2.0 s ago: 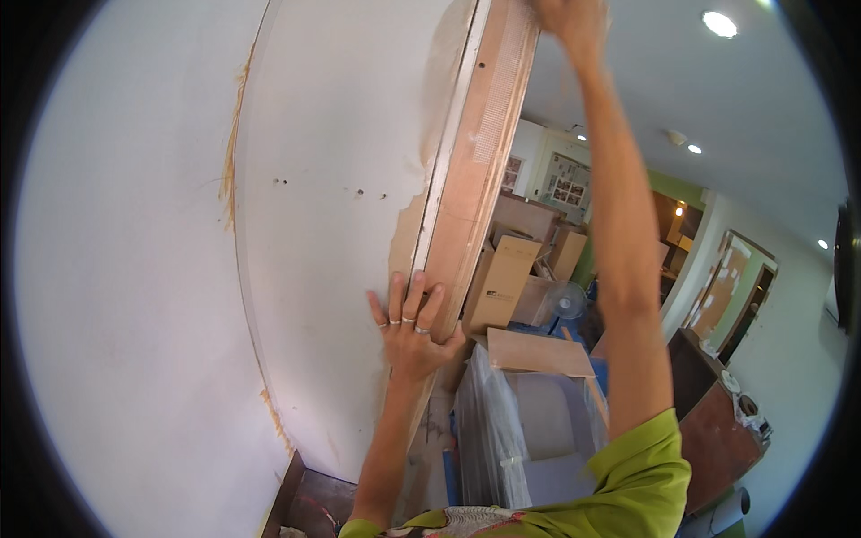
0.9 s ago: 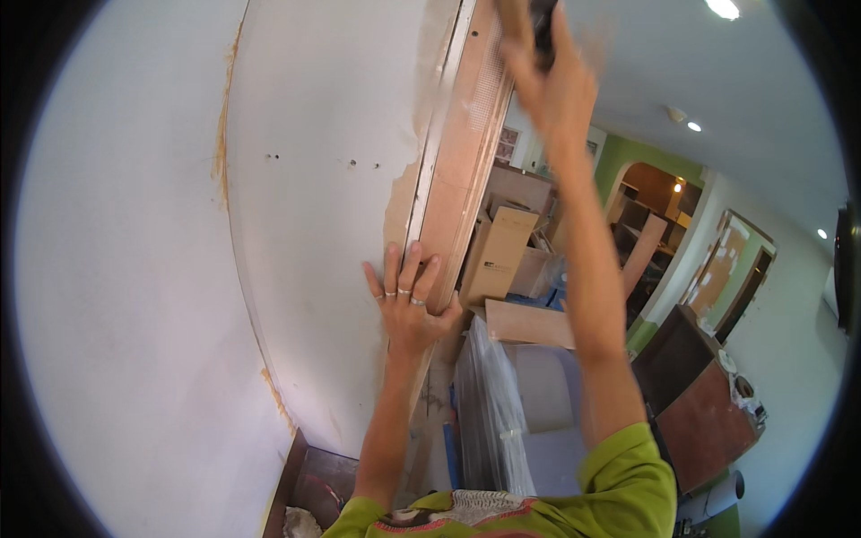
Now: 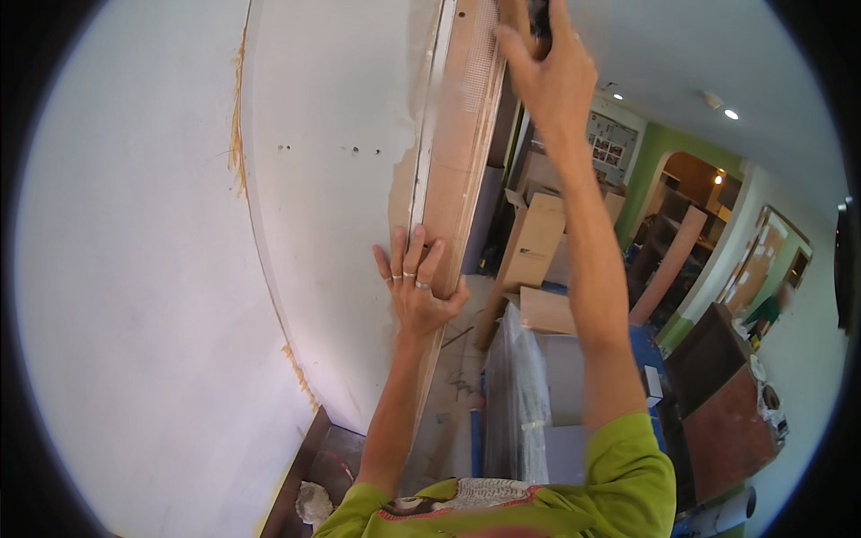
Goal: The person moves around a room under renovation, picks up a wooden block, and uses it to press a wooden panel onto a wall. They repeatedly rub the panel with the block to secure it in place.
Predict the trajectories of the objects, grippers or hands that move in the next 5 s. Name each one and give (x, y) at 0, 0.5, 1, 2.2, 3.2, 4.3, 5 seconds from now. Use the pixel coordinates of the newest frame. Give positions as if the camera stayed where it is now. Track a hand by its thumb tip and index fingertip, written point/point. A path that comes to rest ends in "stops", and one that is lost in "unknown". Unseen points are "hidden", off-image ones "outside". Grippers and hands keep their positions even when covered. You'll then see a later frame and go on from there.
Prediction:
wooden hand plane (block with black blade): (526, 27) (497, 35) (505, 277) (477, 385) (483, 378) (512, 332) (515, 339)
left hand: (455, 276)/(440, 243) (449, 276)/(434, 242) (439, 178)/(428, 136) (465, 123)/(448, 87) (457, 145)/(452, 117) (505, 302)/(505, 293) (509, 312)/(512, 298)
right hand: (502, 38)/outside (480, 61)/outside (492, 304)/(528, 263) (474, 398)/(481, 375) (485, 380)/(474, 377) (525, 369)/(526, 354) (528, 371)/(526, 357)

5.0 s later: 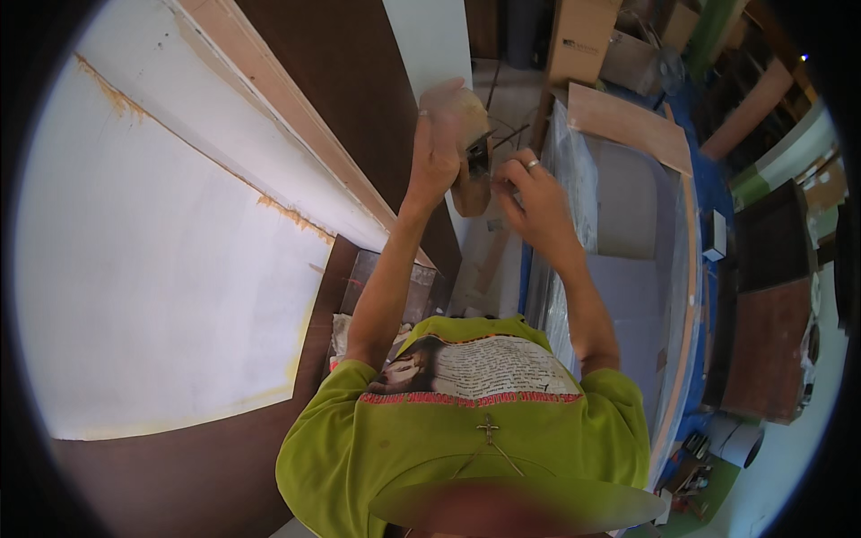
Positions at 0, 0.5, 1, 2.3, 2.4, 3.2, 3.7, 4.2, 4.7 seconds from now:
wooden hand plane (block with black blade): (467, 151) (497, 134) outside hidden hidden hidden hidden hidden hidden
left hand: (446, 112)/(460, 92) (479, 122)/(469, 71) (318, 16)/outside (362, 86)/(292, 71) (362, 86)/(293, 72) (316, 121)/(278, 106) (303, 119)/(281, 100) stops
right hand: (505, 195)/(500, 175) (465, 189)/(509, 131) outside unknown

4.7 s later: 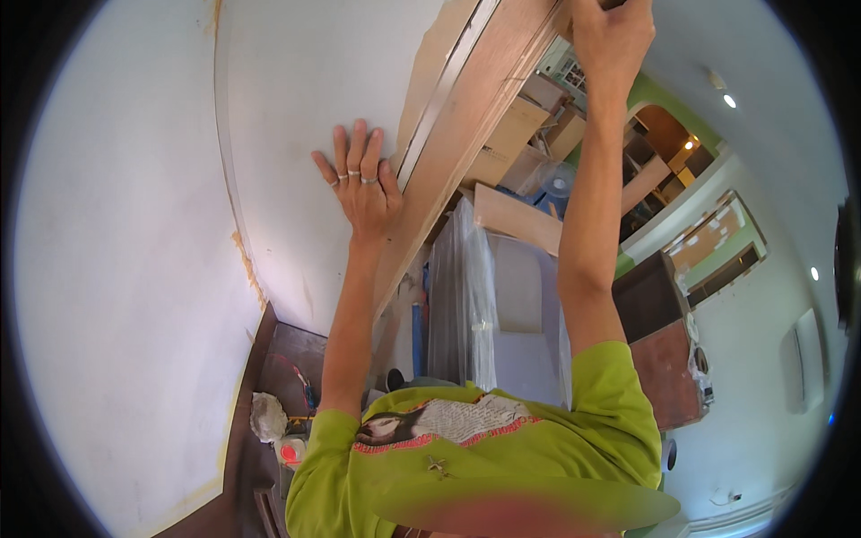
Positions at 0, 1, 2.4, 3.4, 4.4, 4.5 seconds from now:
wooden hand plane (block with black blade): (589, 5) (570, 31) (454, 256) (452, 315) (459, 321) (460, 320)
left hand: (380, 159)/(378, 129) (378, 160)/(377, 128) (405, 154)/(406, 115) (431, 172)/(434, 130) (442, 285)/(440, 285) (446, 283)/(443, 282)
right hand: outside (546, 25)/(614, 0) (434, 274)/(479, 238) (442, 332)/(461, 302) (463, 337)/(472, 307) (463, 339)/(472, 310)

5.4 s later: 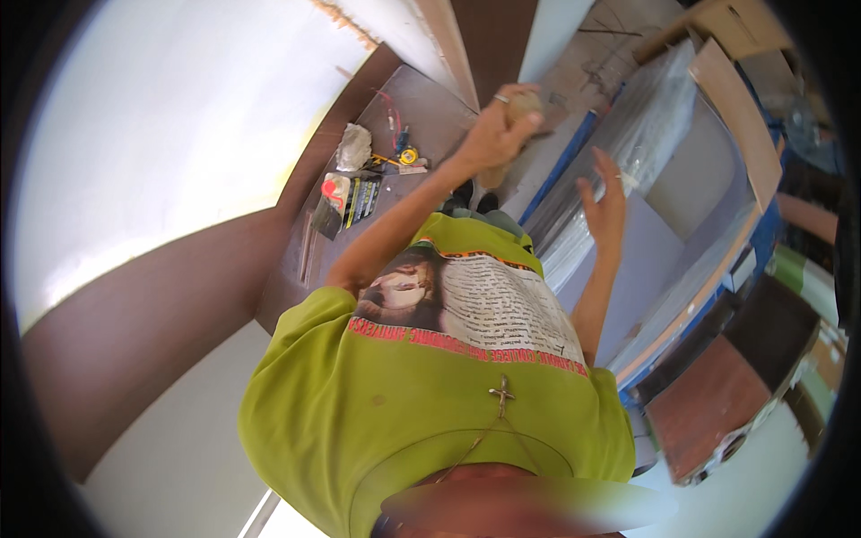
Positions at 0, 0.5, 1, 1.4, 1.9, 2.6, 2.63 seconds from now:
wooden hand plane (block with black blade): (513, 134) (566, 148) (554, 137) (574, 142) (557, 149) (560, 73) (561, 72)
left hand: (536, 118)/(533, 87) (553, 136)/(552, 102) (499, 142)/(498, 139) (517, 164)/(519, 146) (477, 128)/(472, 103) unknown
right hand: (580, 181)/(596, 153) (563, 167)/(565, 142) (557, 153)/(551, 126) (576, 154)/(575, 129) (564, 160)/(557, 138) (564, 84)/(558, 62) (565, 86)/(560, 63)

